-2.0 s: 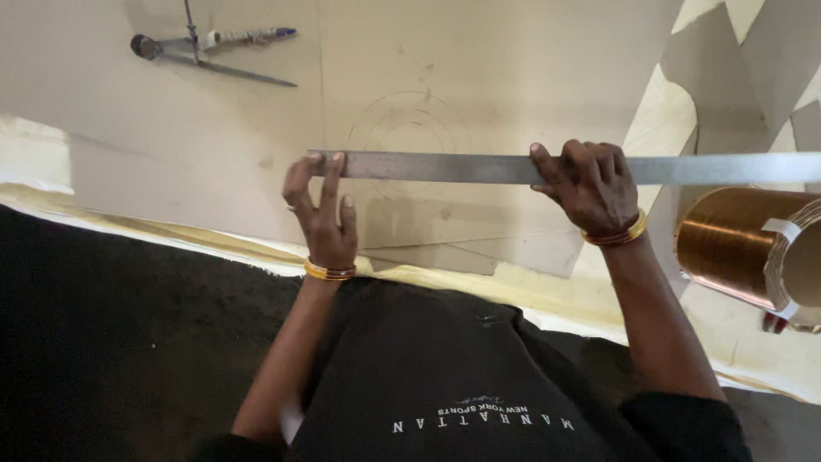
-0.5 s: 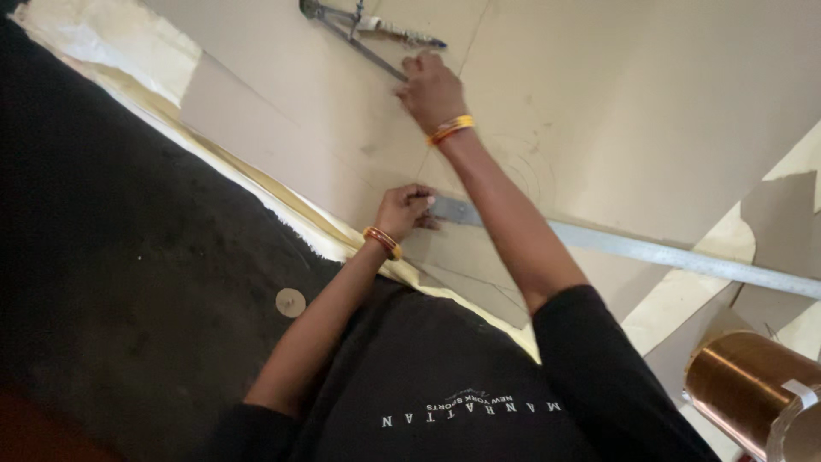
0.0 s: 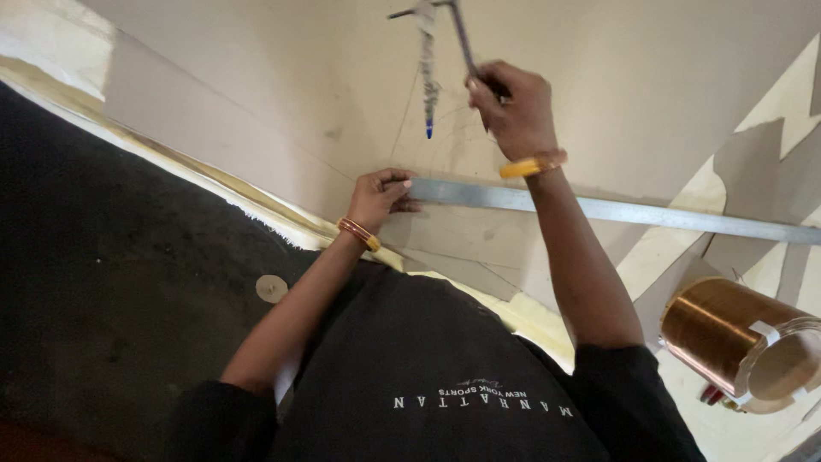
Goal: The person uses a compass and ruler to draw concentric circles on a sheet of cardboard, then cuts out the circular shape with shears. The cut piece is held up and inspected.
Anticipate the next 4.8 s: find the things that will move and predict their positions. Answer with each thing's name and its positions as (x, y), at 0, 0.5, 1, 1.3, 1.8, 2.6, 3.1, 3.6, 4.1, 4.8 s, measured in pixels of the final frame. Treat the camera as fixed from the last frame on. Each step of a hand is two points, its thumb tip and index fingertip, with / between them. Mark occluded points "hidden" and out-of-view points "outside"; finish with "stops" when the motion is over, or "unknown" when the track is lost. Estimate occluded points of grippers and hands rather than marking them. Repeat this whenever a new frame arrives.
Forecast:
metal compass with taped pen: (444, 32) (458, 93) (460, 96) (466, 100) (472, 97) (456, 105) (453, 101) (459, 100) (462, 104) (459, 106)
right hand: (471, 88)/(470, 89) (467, 141)/(460, 144) (464, 143)/(459, 144) (466, 147)/(463, 150) (472, 144)/(466, 146) (423, 143)/(427, 145) (461, 125)/(463, 119) (474, 99)/(473, 80) (471, 99)/(477, 86) (470, 89)/(479, 94)

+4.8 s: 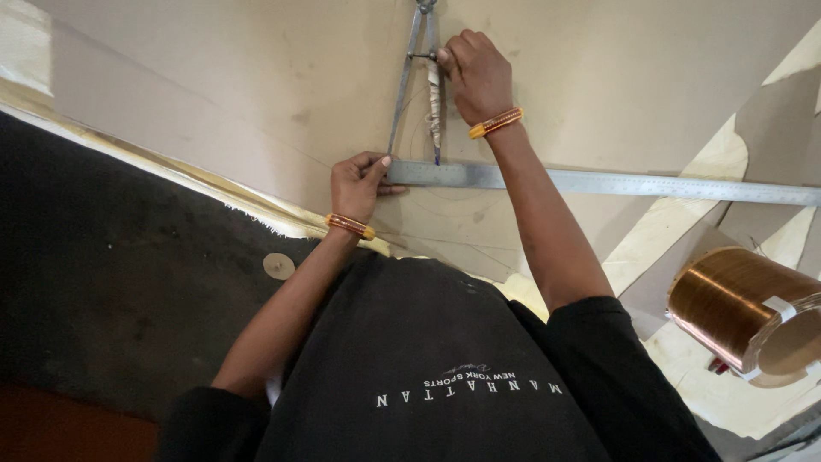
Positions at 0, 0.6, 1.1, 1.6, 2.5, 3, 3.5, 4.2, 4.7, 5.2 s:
long steel ruler: (641, 185) (641, 184) (641, 184) (641, 186) (639, 178) (636, 175) (634, 176) (634, 177) (634, 174) (633, 169)
metal compass with taped pen: (419, 72) (421, 69) (418, 69) (417, 69) (415, 70) (409, 68) (410, 68) (411, 69) (407, 72) (395, 65)
left hand: (387, 158)/(393, 161) (385, 156)/(391, 159) (383, 155)/(391, 158) (383, 155)/(390, 158) (382, 157)/(389, 159) (379, 155)/(386, 158) (379, 153)/(387, 156) (380, 154)/(387, 158) (378, 158)/(385, 161) (368, 152)/(374, 159)
right hand: (439, 52)/(450, 56) (437, 50)/(449, 56) (437, 56)/(445, 46) (436, 51)/(443, 53) (430, 56)/(441, 51) (430, 52)/(435, 44) (429, 49)/(438, 47) (428, 53)/(438, 50) (427, 48)/(433, 53) (413, 51)/(419, 53)

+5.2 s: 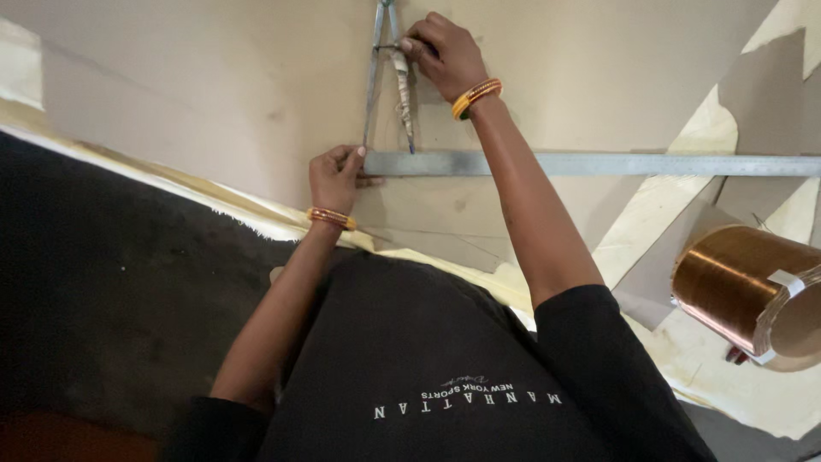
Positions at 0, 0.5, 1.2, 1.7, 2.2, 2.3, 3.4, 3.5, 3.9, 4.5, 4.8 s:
long steel ruler: (631, 164) (632, 173) (623, 164) (619, 162) (619, 159) (619, 160) (617, 160) (616, 161) (613, 163) stops
metal compass with taped pen: (387, 62) (391, 53) (385, 48) (381, 45) (378, 46) (378, 47) stops
left hand: (362, 149)/(369, 157) (360, 137)/(367, 141) (354, 129)/(361, 134) (351, 129)/(358, 133) (349, 130)/(356, 134) (349, 130)/(355, 135) (351, 133)/(358, 137) stops
right hand: (404, 46)/(410, 49) (408, 36)/(416, 30) (454, 160)/(461, 127) (449, 159)/(456, 133) stops

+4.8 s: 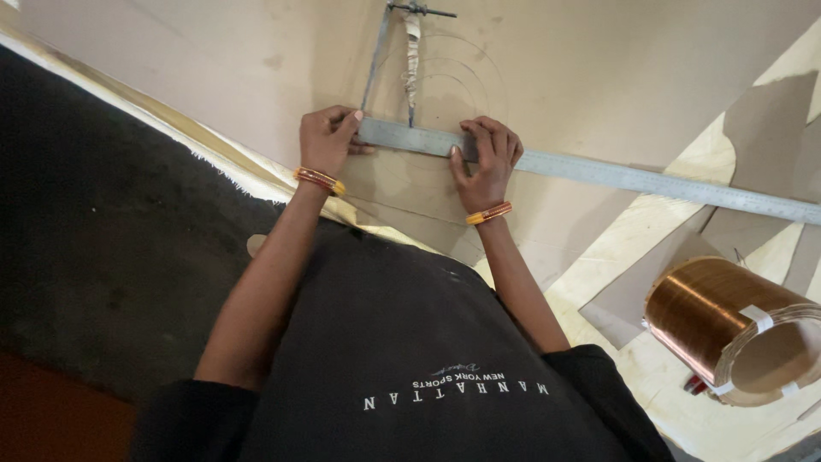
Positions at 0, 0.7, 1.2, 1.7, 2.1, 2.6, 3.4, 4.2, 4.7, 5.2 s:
long steel ruler: (621, 177) (614, 181) (634, 198) (698, 203) stops
metal compass with taped pen: (399, 28) (401, 25) (392, 33) (431, 155) (474, 196) (535, 181) (531, 187) (633, 125) (635, 114) (609, 115)
left hand: (359, 113)/(366, 117) (349, 106)/(364, 118) (353, 106)/(350, 99) (376, 194)/(385, 181) (408, 176)/(413, 177) (493, 127)/(500, 131) (502, 141)/(506, 154) (510, 203)/(517, 213) (506, 197)/(515, 205) (484, 165)/(496, 171)
right hand: (454, 152)/(464, 128) (454, 150)/(454, 133) (447, 174)/(449, 157) (536, 125)/(481, 139) (543, 219)/(521, 217) (548, 233)/(540, 227) (542, 233)/(540, 235) (673, 128)/(668, 132) (671, 104)/(670, 110) (630, 112)/(631, 105)

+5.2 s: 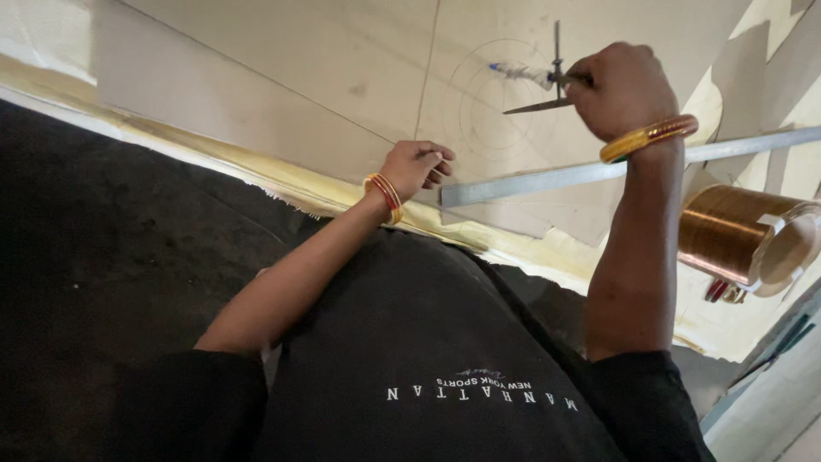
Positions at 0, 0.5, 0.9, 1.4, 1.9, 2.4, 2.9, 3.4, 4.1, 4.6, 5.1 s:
long steel ruler: (654, 160) (654, 160) (654, 160) (654, 160) (654, 160) (654, 160) (654, 160) (654, 160) (654, 160) (601, 159) (615, 149)
metal compass with taped pen: (549, 90) (538, 98) (547, 79) (489, 101) (480, 109) (483, 107) (497, 81) (459, 39) outside hidden hidden
left hand: (438, 154)/(450, 158) (424, 141)/(439, 144) (422, 142)/(437, 144) (414, 120)/(429, 123) (462, 82)/(479, 69) (451, 73)/(448, 78) (441, 81)/(436, 78) (432, 76)/(422, 74) (415, 57)/(410, 56) unknown
right hand: (568, 85)/(567, 78) (560, 95)/(559, 88) (566, 62)/(569, 66) (531, 108)/(521, 106) (529, 117)/(508, 103) (521, 157)/(519, 110) (530, 65)/(528, 44) (482, 22)/(499, 22) (511, 87)/(495, 71) (572, 173)/(564, 147) (583, 156)/(585, 127)

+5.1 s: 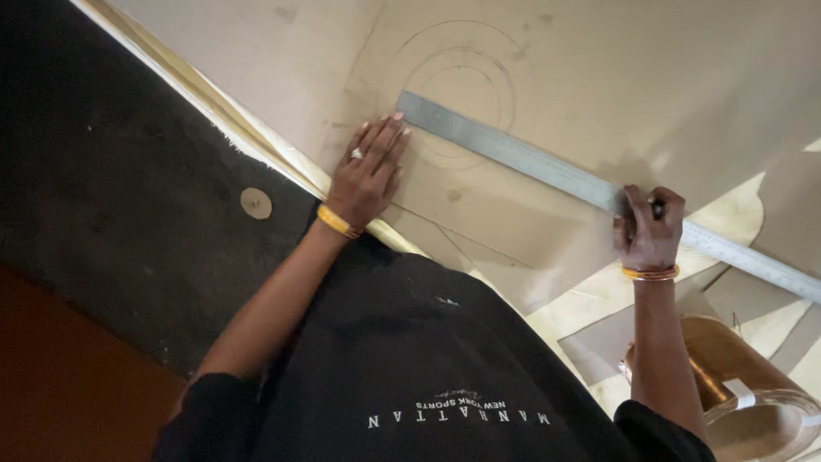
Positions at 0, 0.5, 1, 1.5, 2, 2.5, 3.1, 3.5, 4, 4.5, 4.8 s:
long steel ruler: (648, 214) (645, 200) (646, 200) (646, 199) (645, 196) (647, 199) (642, 199) (641, 201) stops

